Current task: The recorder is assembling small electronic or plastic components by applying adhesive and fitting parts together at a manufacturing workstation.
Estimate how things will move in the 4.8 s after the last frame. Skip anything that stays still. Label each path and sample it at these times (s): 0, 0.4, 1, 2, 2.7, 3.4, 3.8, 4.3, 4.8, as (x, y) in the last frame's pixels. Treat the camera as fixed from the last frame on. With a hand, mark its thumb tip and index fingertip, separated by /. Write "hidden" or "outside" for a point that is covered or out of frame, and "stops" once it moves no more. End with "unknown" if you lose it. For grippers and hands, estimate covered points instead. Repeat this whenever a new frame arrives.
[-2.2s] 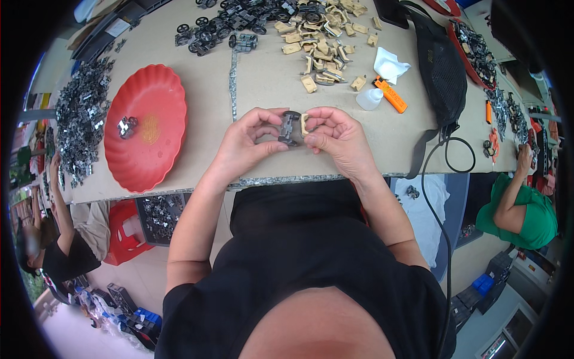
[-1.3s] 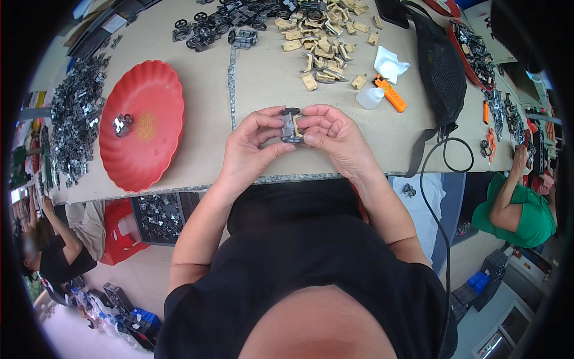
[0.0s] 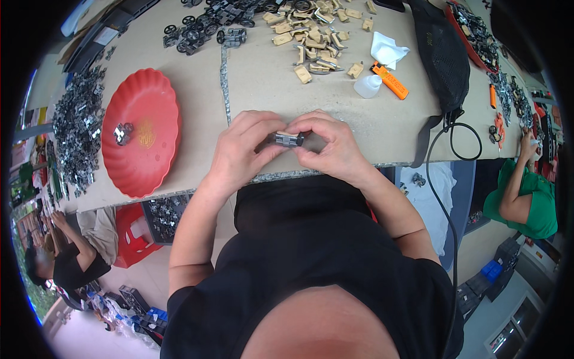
dark metal toy car chassis: (288, 139) (286, 144) (289, 143) (291, 128) (292, 119) (283, 105) (289, 110) (291, 117) (288, 118)
tan toy car seat: (289, 134) (285, 140) (287, 139) (291, 136) (292, 128) (275, 104) (283, 115) (288, 123) (286, 125)
left hand: (279, 143)/(275, 125) (281, 151)/(279, 135) (282, 154)/(281, 138) (289, 142)/(282, 121) (290, 135)/(284, 110) (270, 111)/(280, 100) (280, 118)/(285, 108) (283, 122)/(281, 113) (278, 124)/(275, 112)
right hand: (297, 150)/(292, 132) (297, 154)/(292, 138) (297, 153)/(294, 140) (297, 138)/(292, 118) (299, 133)/(293, 107) (303, 121)/(293, 94) (296, 124)/(290, 101) stops

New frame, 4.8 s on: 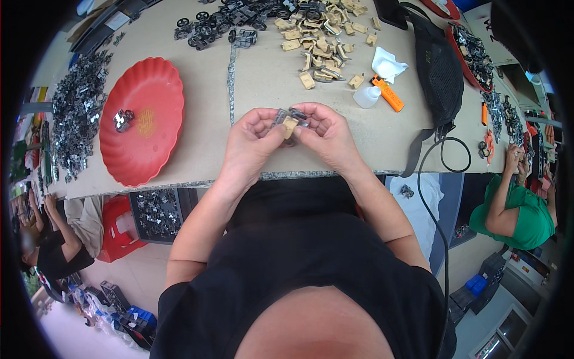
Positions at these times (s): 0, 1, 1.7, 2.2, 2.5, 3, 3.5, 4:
dark metal toy car chassis: (289, 121) (122, 137) stops
small white glue bottle: (366, 96) (366, 97) (374, 101) (352, 99) (344, 105) (339, 115) (335, 118) (334, 119)
tan toy car seat: (307, 80) (304, 77) (274, 118) (290, 109) stops
left hand: (281, 125)/(278, 114) (301, 91)/(298, 83) (276, 107)/(277, 101) (278, 108)/(285, 96) (282, 112)/(286, 97) (281, 115)/(283, 101) stops
right hand: (296, 129)/(292, 107) (363, 103)/(378, 91) (378, 105)/(375, 89) (356, 99)/(353, 87) (342, 106)/(344, 92) (329, 120)/(336, 104) (324, 124)/(333, 107) (319, 126)/(332, 109)

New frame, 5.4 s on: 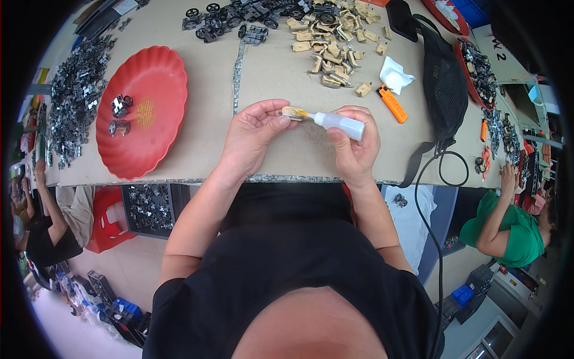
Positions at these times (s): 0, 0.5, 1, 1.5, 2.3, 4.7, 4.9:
right hand: (325, 129)/(341, 114) (322, 131)/(339, 117) (323, 130)/(340, 116) (325, 130)/(341, 116) (334, 118)/(340, 112) stops

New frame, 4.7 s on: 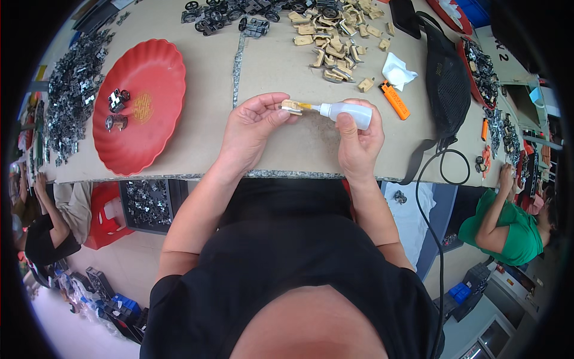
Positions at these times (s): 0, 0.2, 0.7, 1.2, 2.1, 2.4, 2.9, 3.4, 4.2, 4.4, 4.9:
small white glue bottle: (348, 114) (346, 112) (349, 113) (362, 93) stops
tan toy car seat: (291, 107) (291, 104) (290, 102) (294, 97) (338, 113) (338, 114) (325, 115) (309, 126) (297, 122) stops
dark metal toy car chassis: (254, 28) (254, 28) (254, 28) (254, 28) (254, 28) (254, 28) (276, 85) (296, 126) (286, 121) stops
left hand: (286, 112)/(289, 97) (286, 109)/(289, 95) (284, 107)/(286, 92) (286, 102)/(289, 88) (325, 107)/(333, 95) (263, 31)/(239, 21) (276, 99)/(275, 63) (289, 136)/(297, 103) (287, 128)/(285, 107) stops
right hand: (339, 114)/(345, 105) (337, 113)/(344, 103) (343, 112)/(350, 103) (356, 97)/(370, 85) (353, 121)/(327, 101) (359, 122)/(329, 106) (332, 126)/(321, 104) (317, 135)/(308, 114) (306, 132)/(301, 118) stops

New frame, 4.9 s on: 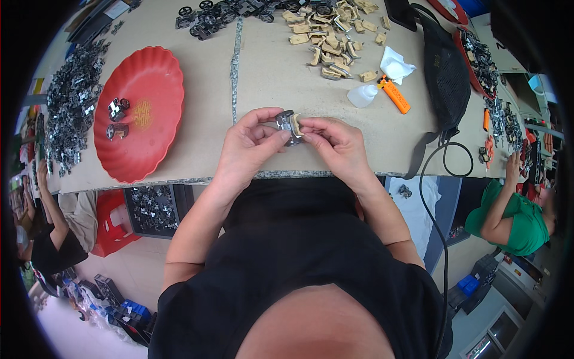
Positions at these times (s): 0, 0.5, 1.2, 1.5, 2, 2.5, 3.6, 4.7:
tan toy car seat: (295, 126) (293, 129) (291, 130) (290, 129) (285, 125) (287, 139) (290, 145) (300, 136)
dark metal toy car chassis: (286, 127) (286, 130) (284, 131) (284, 131) (279, 128) (286, 146) (291, 151) (299, 133)
left hand: (286, 133)/(282, 112) (285, 136)/(282, 115) (285, 137)/(279, 119) (285, 138)/(279, 119) (282, 141)/(275, 118) (282, 155)/(280, 130) (282, 157)/(284, 142) (285, 149)/(293, 124)
right hand: (307, 135)/(301, 121) (305, 138)/(300, 127) (301, 131)/(291, 123) (301, 133)/(291, 125) (295, 136)/(286, 125) (294, 162)/(291, 141) (299, 162)/(297, 144) (305, 135)/(300, 118)

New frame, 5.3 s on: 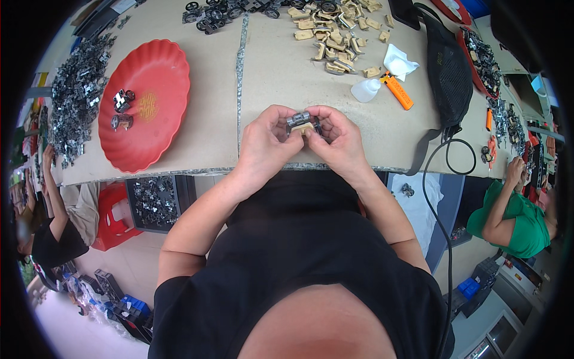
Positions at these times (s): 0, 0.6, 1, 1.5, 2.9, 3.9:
small white glue bottle: (365, 90) (365, 90) (365, 90) (366, 90) (348, 105) (346, 106)
dark metal toy car chassis: (301, 121) (302, 116) (175, 83) (126, 96) stops
tan toy car seat: (319, 51) (319, 51) (319, 51) (319, 46) (296, 99) (298, 100)
left hand: (301, 130)/(297, 119) (302, 124)/(299, 113) (176, 96)/(163, 84) (319, 57)/(309, 44) (289, 103)/(292, 91) (290, 103)/(293, 91)
right hand: (306, 132)/(306, 111) (308, 129)/(309, 104) (342, 125)/(352, 101) (358, 98)/(377, 83) (343, 108)/(348, 96) (339, 108)/(346, 97)

